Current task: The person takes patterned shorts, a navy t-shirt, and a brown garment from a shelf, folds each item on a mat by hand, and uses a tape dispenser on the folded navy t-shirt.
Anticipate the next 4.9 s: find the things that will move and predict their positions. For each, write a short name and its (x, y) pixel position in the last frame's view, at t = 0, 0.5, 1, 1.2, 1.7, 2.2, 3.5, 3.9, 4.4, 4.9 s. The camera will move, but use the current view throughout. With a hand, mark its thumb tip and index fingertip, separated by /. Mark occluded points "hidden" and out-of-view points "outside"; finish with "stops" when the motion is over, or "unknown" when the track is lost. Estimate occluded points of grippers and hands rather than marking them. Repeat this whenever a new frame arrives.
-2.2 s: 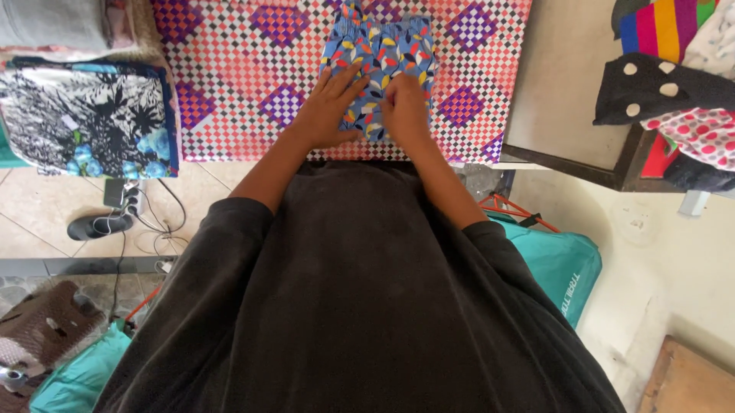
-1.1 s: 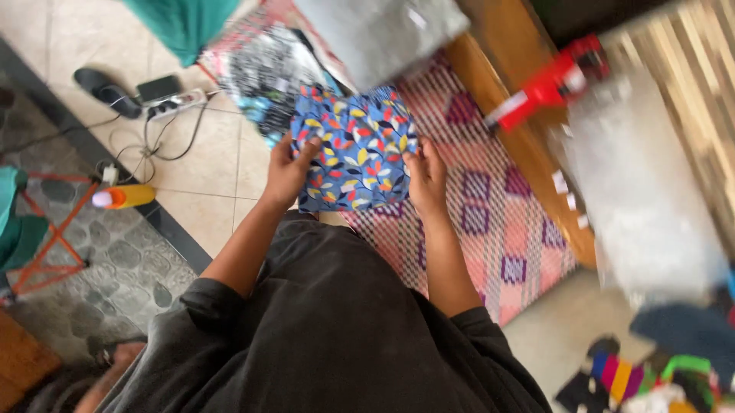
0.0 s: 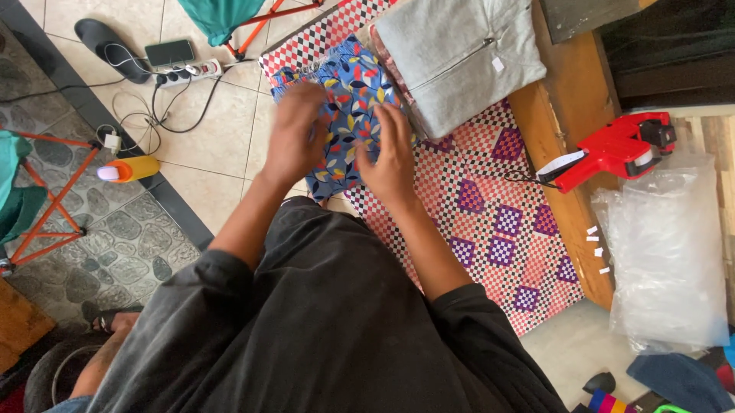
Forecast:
left hand: (319, 113)/(329, 96) (364, 110)/(369, 73) (362, 165)/(375, 114) (396, 229)/(409, 204) outside outside outside outside outside outside
right hand: (358, 137)/(375, 105) (329, 155)/(377, 97) (373, 187)/(391, 150) (430, 234)/(436, 221) outside outside outside outside outside outside

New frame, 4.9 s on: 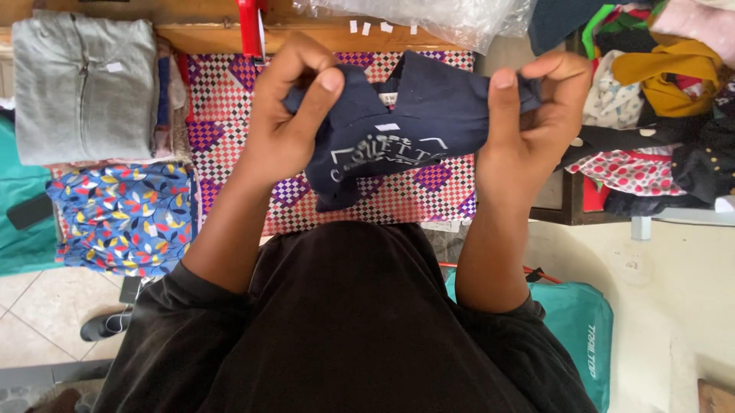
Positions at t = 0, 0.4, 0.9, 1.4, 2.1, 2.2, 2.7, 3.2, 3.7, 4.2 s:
navy t-shirt with white lettering: (396, 128) (410, 123) (390, 159) (361, 158) (359, 160) (359, 161) (349, 160) (333, 149) (334, 136) (336, 148)
small white sticker label: (387, 127) (381, 142) (370, 157) (365, 165) (356, 163) (357, 164) (342, 152) (341, 36) (343, 31) (346, 26)
left hand: (334, 71)/(327, 88) (379, 140)/(360, 104) (382, 165)/(370, 162) (361, 137)/(354, 147) (349, 139)/(348, 150) (350, 140)/(349, 150) (319, 130)/(320, 139) (301, 107)/(301, 117) (314, 85)/(316, 91) (280, 113)/(276, 99)
right hand: (511, 69)/(526, 79) (487, 97)/(505, 114) (411, 125)/(426, 140) (375, 139)/(382, 124) (360, 161)/(356, 157) (362, 162)/(356, 159) (343, 152)/(345, 151) (337, 39)/(345, 49) (341, 32)/(346, 46) (357, 122)/(365, 133)

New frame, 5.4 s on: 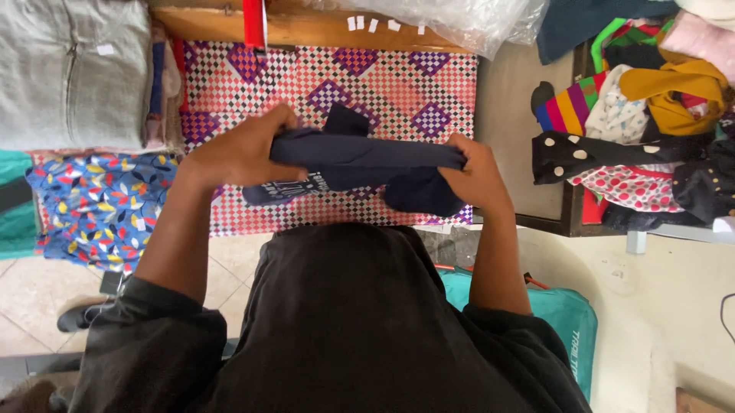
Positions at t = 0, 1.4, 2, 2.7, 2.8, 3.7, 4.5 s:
navy t-shirt with white lettering: (365, 163) (356, 146) (351, 146) (355, 152) (358, 147) (345, 143) (356, 138)
left hand: (306, 178)/(300, 137) (305, 237)/(311, 224) (280, 158)/(262, 137) (318, 139)/(311, 107) (317, 115)/(303, 82) (307, 153)/(300, 120) (339, 125)/(330, 93)
right hand: (441, 166)/(444, 160) (422, 232)/(426, 227) (399, 184)/(417, 155) (405, 136)/(417, 108) (412, 117)/(427, 91) (365, 149)/(375, 121) (345, 146)/(346, 117)

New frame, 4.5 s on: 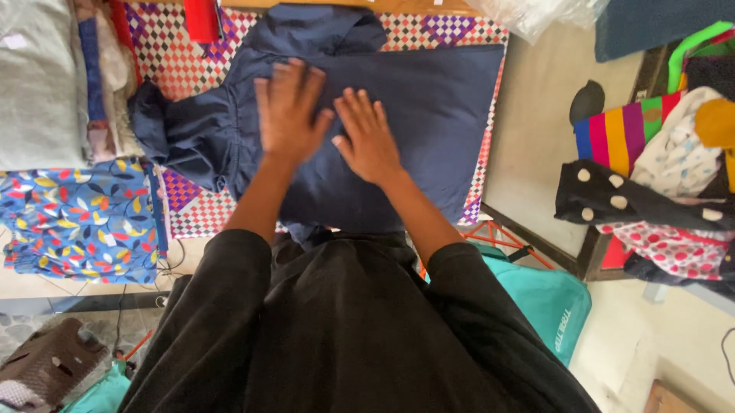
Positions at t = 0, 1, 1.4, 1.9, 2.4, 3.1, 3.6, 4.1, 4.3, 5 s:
navy t-shirt with white lettering: (350, 128) (352, 139) (346, 157) (340, 171) (340, 174) (343, 160) stops
left hand: (329, 113)/(318, 72) (296, 177)/(271, 146) (312, 236)/(301, 211) (302, 245)/(301, 242) (294, 237)/(302, 232) (305, 236)/(294, 224) (292, 235)/(276, 231) (277, 230)/(268, 233) (286, 239)/(261, 231) (269, 241)/(256, 244)
right hand: (336, 138)/(338, 102) (409, 170)/(426, 141) (385, 223)/(398, 199) (385, 230)/(384, 226) (364, 243)/(384, 221) (396, 208)/(397, 202) (388, 221)/(391, 216) (390, 226)/(391, 226) (393, 227)/(393, 231) (439, 241)/(437, 234)

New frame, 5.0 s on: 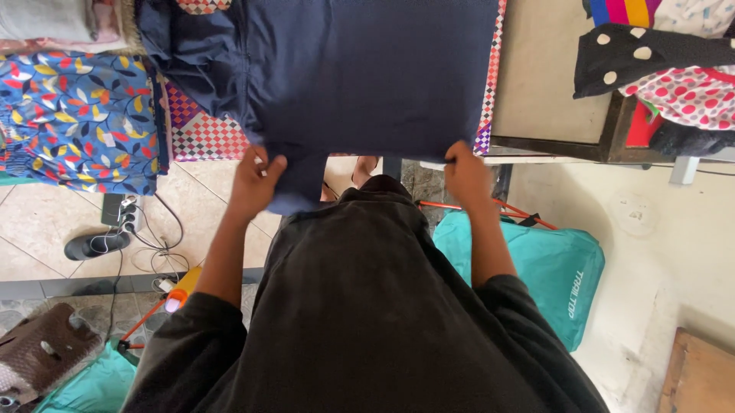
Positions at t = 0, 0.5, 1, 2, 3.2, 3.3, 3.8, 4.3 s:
navy t-shirt with white lettering: (350, 71) (370, 40) (358, 46) (354, 52) (353, 46) (352, 47) (355, 43) (355, 42)
left hand: (277, 156)/(263, 159) (274, 56)/(255, 34) (261, 104)/(250, 103) (278, 106)/(265, 77) (260, 97)/(261, 96) (257, 104)/(260, 102) (333, 98)/(337, 70) (300, 101)/(296, 66)
right hand: (452, 166)/(450, 158) (459, 67)/(480, 39) (486, 87)/(485, 99) (358, 104)/(367, 95) (398, 65)/(385, 68) (403, 89)/(388, 89) (380, 90)/(384, 57) (438, 83)/(459, 50)

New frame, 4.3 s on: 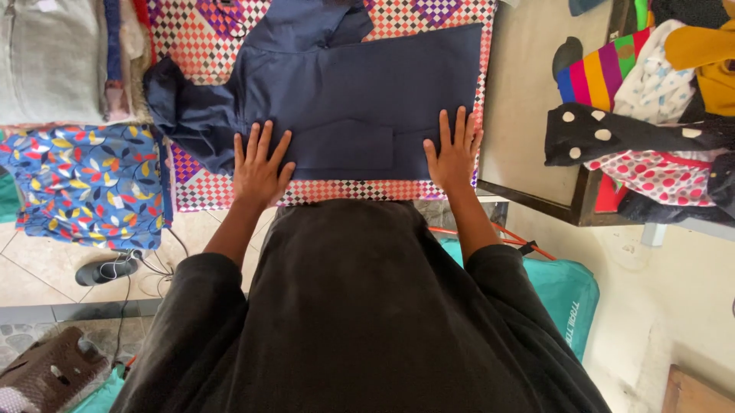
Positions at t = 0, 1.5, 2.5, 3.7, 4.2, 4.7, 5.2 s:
navy t-shirt with white lettering: (345, 108) (346, 130) (339, 131) stops
left hand: (294, 162)/(291, 132) (243, 95)/(254, 88) (310, 80)/(284, 47) (278, 143)/(284, 142) (242, 86)/(236, 73) (309, 93)/(300, 122) (301, 98)/(289, 88)
right hand: (424, 140)/(443, 111) (467, 147)/(459, 139) (403, 112)/(418, 85) (338, 167)/(342, 163) (328, 158)/(352, 158) (363, 120)/(374, 133) (399, 112)/(400, 124)

